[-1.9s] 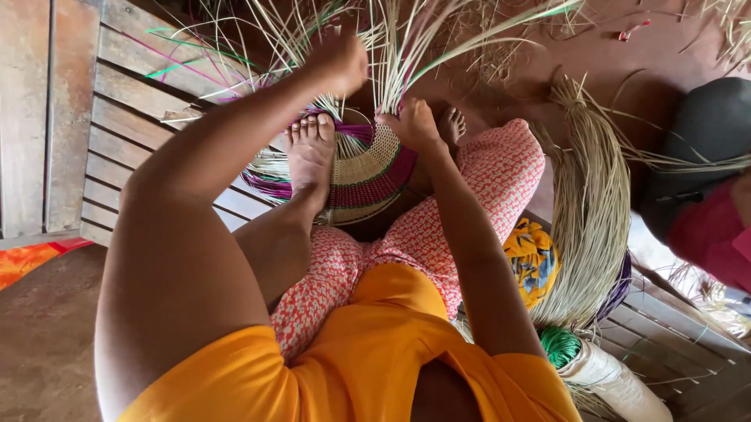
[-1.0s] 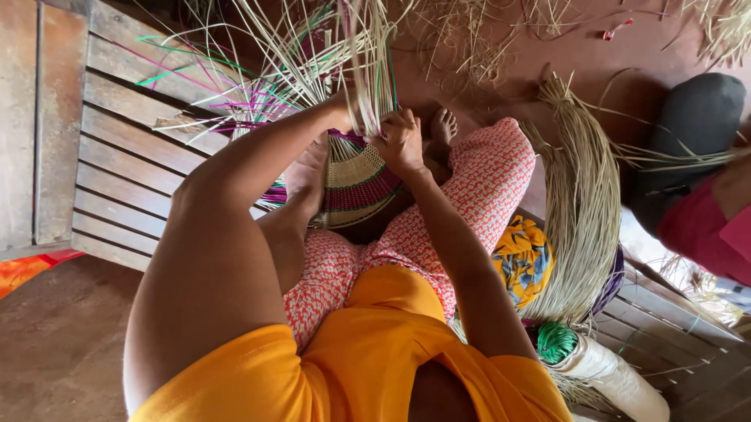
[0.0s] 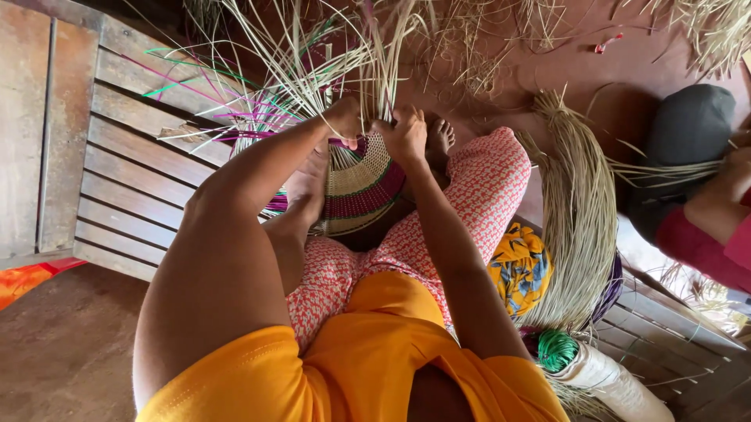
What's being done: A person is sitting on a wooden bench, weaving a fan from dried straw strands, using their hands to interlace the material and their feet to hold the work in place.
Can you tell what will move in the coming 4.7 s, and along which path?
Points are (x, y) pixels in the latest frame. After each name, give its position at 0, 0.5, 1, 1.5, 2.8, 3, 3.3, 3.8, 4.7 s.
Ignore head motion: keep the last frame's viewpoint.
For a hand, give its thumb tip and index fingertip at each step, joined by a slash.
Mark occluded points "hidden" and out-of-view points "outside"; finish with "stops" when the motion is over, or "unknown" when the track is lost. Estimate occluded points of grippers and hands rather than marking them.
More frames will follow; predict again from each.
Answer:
left hand: (368, 124)/(356, 126) (391, 129)/(384, 113) (368, 130)/(370, 122) (384, 129)/(386, 115) (396, 140)/(398, 121) (397, 130)/(399, 108) (378, 140)/(376, 125) (370, 148)/(381, 122) (398, 136)/(395, 128)
right hand: (370, 122)/(392, 129) (367, 110)/(385, 118) (377, 129)/(403, 118) (373, 142)/(394, 141) (391, 125)/(411, 120) (387, 100)/(403, 101) (395, 141)/(405, 127) (384, 130)/(401, 106) (388, 139)/(406, 126)

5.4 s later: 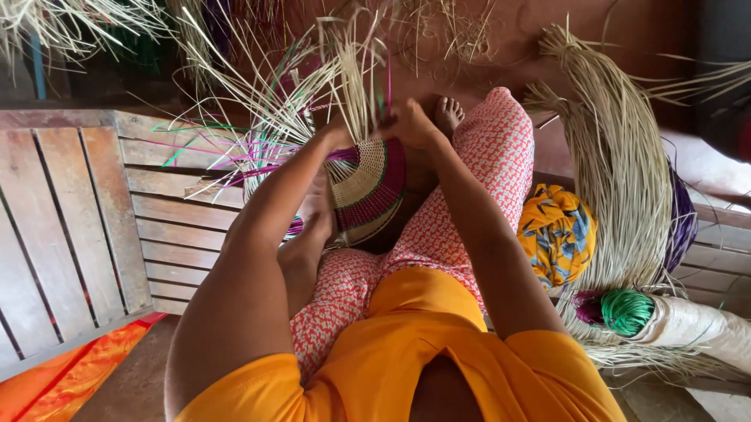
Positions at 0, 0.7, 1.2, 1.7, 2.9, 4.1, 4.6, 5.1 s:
left hand: (382, 128)/(378, 117) (384, 138)/(384, 116) (386, 133)/(377, 122) (386, 130)/(381, 127) (389, 121)/(370, 123) (352, 79)/(348, 70) (317, 36)/(311, 29) (294, 31)/(291, 44)
right hand: (368, 133)/(386, 120) (377, 117)/(383, 94) (376, 129)/(384, 111) (376, 123)/(388, 116) (374, 120)/(381, 105) (371, 169)/(373, 156) (460, 275)/(457, 276) (547, 370)/(559, 364)

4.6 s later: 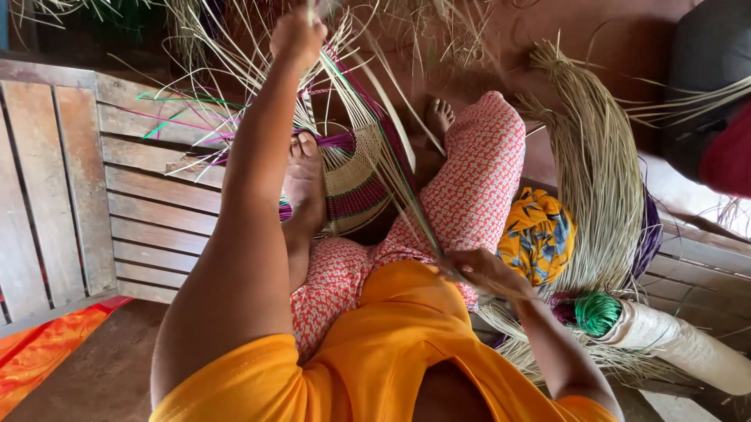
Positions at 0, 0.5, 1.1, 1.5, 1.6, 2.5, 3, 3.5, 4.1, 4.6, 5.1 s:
left hand: (320, 21)/(315, 13) (302, 9)/(297, 22) (361, 125)/(343, 113) (362, 126)/(359, 123) (363, 124)/(356, 125) (338, 48)/(331, 51) (310, 27)/(307, 37) (357, 125)/(343, 122) (340, 50)/(324, 35) (385, 97)/(376, 103) unknown
right hand: (446, 270)/(441, 271) (519, 367)/(530, 362) (436, 109)/(437, 103) (389, 119)/(386, 114) (388, 121)/(385, 116) (388, 123)/(384, 120) (388, 123)/(383, 115) (387, 125)/(385, 114) (388, 115)/(389, 117) (405, 86)/(400, 93) (383, 111)/(390, 111)

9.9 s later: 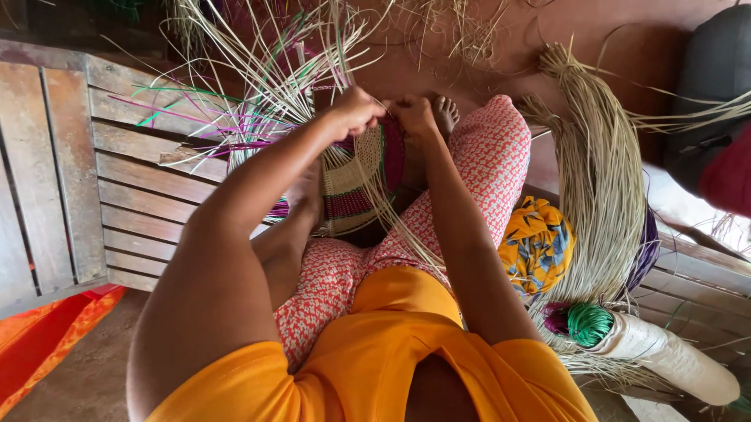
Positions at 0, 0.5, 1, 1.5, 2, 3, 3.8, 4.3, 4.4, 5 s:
left hand: (383, 111)/(383, 114) (323, 166)/(315, 162) (371, 121)/(371, 127) (263, 162)/(263, 165) (290, 186)/(292, 146) (329, 155)/(333, 153) (267, 156)/(263, 152) (272, 147)/(264, 150) (270, 146)/(261, 149) (349, 150)/(349, 149)
right hand: (388, 102)/(390, 107) (380, 106)/(387, 106) (387, 120)/(388, 111) (387, 124)/(382, 112) (385, 138)/(379, 124) (399, 147)/(395, 133) (396, 148)/(390, 130) (393, 153)/(388, 135) (393, 153)/(388, 136) (373, 166)/(366, 152)

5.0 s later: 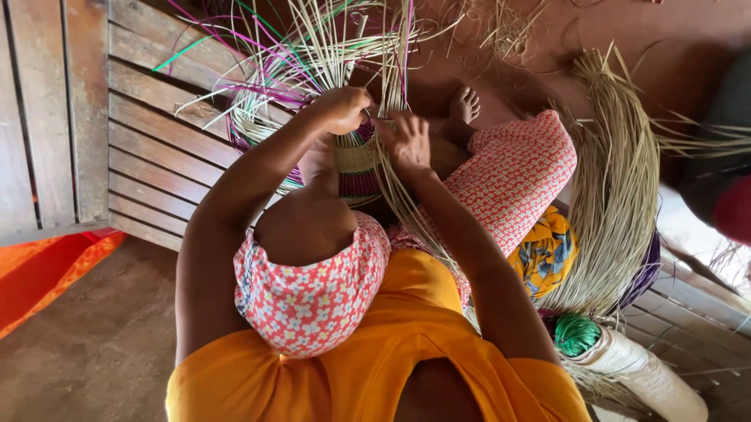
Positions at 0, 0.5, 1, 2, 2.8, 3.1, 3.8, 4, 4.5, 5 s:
striped woven straw fan with loose strands: (364, 157) (379, 155) (375, 156) (378, 154) (370, 156) (368, 158) (376, 151) stops
left hand: (365, 118)/(364, 117) (381, 114)/(376, 118) (385, 118)/(379, 119) (382, 125)/(372, 105) (379, 115)/(379, 115) (375, 112)/(372, 111) (383, 108)/(381, 99) (398, 116)/(393, 104) (389, 111)/(384, 111) (393, 110)/(388, 103)
right hand: (387, 139)/(382, 122) (410, 86)/(430, 73) (385, 117)/(402, 118) (397, 96)/(405, 94) (384, 119)/(401, 125) (377, 132)/(394, 138) (390, 114)/(414, 107) (391, 83)/(410, 84) (390, 95)/(410, 100) (400, 103)/(413, 104)

